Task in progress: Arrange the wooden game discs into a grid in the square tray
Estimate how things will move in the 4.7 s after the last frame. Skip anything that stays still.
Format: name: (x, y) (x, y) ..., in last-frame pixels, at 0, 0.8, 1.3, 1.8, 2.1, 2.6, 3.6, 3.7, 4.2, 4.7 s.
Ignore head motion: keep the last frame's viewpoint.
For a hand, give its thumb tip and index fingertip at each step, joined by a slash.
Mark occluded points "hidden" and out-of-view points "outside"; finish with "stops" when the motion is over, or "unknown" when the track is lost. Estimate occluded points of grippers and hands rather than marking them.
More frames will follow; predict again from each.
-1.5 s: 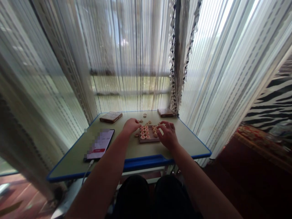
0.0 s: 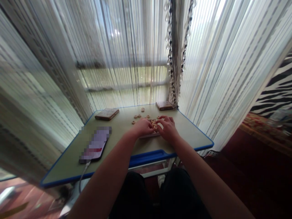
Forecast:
left hand: (154, 130)/(154, 132) (154, 132)/(153, 132) (154, 132)/(156, 132) (156, 133)/(155, 132) (155, 129)/(155, 128) (146, 123)/(144, 123) (146, 122)/(145, 122) (146, 119)/(145, 120) (132, 119)/(133, 117) (133, 121)/(134, 117)
right hand: (158, 125)/(156, 123) (161, 125)/(158, 124) (159, 125)/(158, 124) (160, 125)/(158, 124) (161, 125)/(158, 124) (161, 125)/(158, 124) (161, 125)/(158, 124) (161, 125)/(158, 123) (168, 121)/(167, 117) (159, 118)/(159, 118)

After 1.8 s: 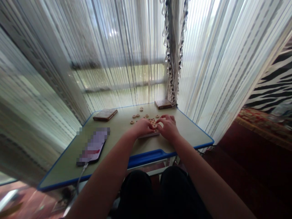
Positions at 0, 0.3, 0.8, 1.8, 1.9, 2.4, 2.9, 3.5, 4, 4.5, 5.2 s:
left hand: (154, 132)/(154, 131) (153, 128)/(153, 127) (145, 122)/(142, 123) (145, 121)/(144, 121) (144, 118)/(143, 119) (130, 119)/(132, 116) (132, 121)/(132, 117) (132, 120)/(133, 117) (130, 120)/(132, 115) (132, 116)/(135, 115) (123, 112)/(127, 113)
right hand: (158, 124)/(157, 123) (159, 123)/(157, 123) (159, 124)/(157, 123) (160, 124)/(157, 123) (160, 124)/(157, 122) (167, 119)/(166, 116) (157, 117)/(158, 117) (158, 119)/(159, 118) (158, 118)/(159, 114) (159, 118)/(159, 117) (153, 111)/(151, 111)

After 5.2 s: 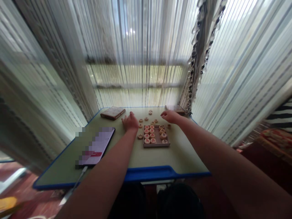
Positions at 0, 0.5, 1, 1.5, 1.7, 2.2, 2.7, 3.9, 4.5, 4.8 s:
left hand: (132, 114)/(135, 115) (132, 114)/(134, 114) (134, 117)/(134, 113) (136, 115)/(135, 114) (136, 115)/(135, 116) (137, 116)/(136, 117) (138, 115)/(137, 118) (141, 115)/(138, 117) (142, 128)/(141, 131) (142, 139)/(143, 136)
right hand: (163, 116)/(161, 116) (151, 112)/(149, 110) unknown

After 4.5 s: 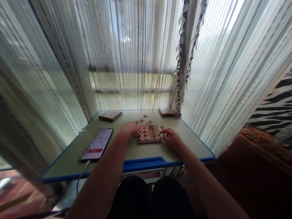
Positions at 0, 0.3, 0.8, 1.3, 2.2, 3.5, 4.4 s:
round wooden game disc: (136, 135) (136, 135) (138, 125) (145, 119) (150, 119) (148, 120) (151, 129)
left hand: (138, 128)/(137, 130) (138, 137)/(138, 135) (141, 124)/(137, 125) (148, 119)/(145, 119) (150, 122)/(150, 116) (150, 121)/(149, 117) (143, 119)/(144, 118)
right hand: (164, 135)/(160, 134) (164, 135)/(160, 134) (162, 132)/(159, 131) (151, 117)/(149, 117) (153, 116)/(152, 120) (150, 122)/(149, 120) (150, 129)/(151, 128)

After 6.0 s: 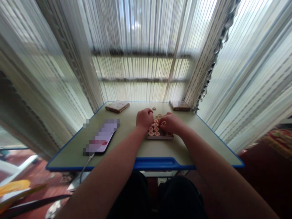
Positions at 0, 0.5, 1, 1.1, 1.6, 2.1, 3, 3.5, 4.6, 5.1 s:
left hand: (150, 112)/(153, 113) (149, 113)/(151, 113) (149, 113)/(150, 113) (149, 114)/(150, 113) (149, 114)/(151, 114) (148, 114)/(150, 114) (150, 117)/(150, 118) (149, 114)/(150, 117) (145, 112)/(146, 112) (152, 112)/(152, 115)
right hand: (161, 126)/(159, 125) (161, 126)/(159, 126) (161, 124)/(160, 124) (161, 124)/(159, 124) (160, 123)/(159, 123) (160, 122)/(160, 122) (162, 120)/(161, 119) (159, 121)/(159, 120) (160, 118)/(158, 116) (159, 115)/(157, 112)

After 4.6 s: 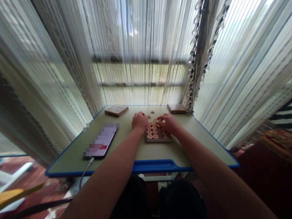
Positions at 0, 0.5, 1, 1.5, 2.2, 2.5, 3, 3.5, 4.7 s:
round wooden game disc: hidden (157, 120) (165, 119) (169, 115) (161, 118) (158, 124) stops
left hand: (144, 115)/(144, 116) (150, 116)/(150, 118) (149, 113)/(148, 119) (147, 113)/(147, 117) (150, 114)/(148, 119) stops
right hand: (158, 121)/(157, 119) (158, 118)/(155, 115) (165, 119)/(164, 121) (169, 119)/(166, 116) (161, 120)/(160, 116) (158, 125)/(158, 123) (159, 125)/(158, 123) (158, 126)/(158, 125) (160, 127)/(159, 120)

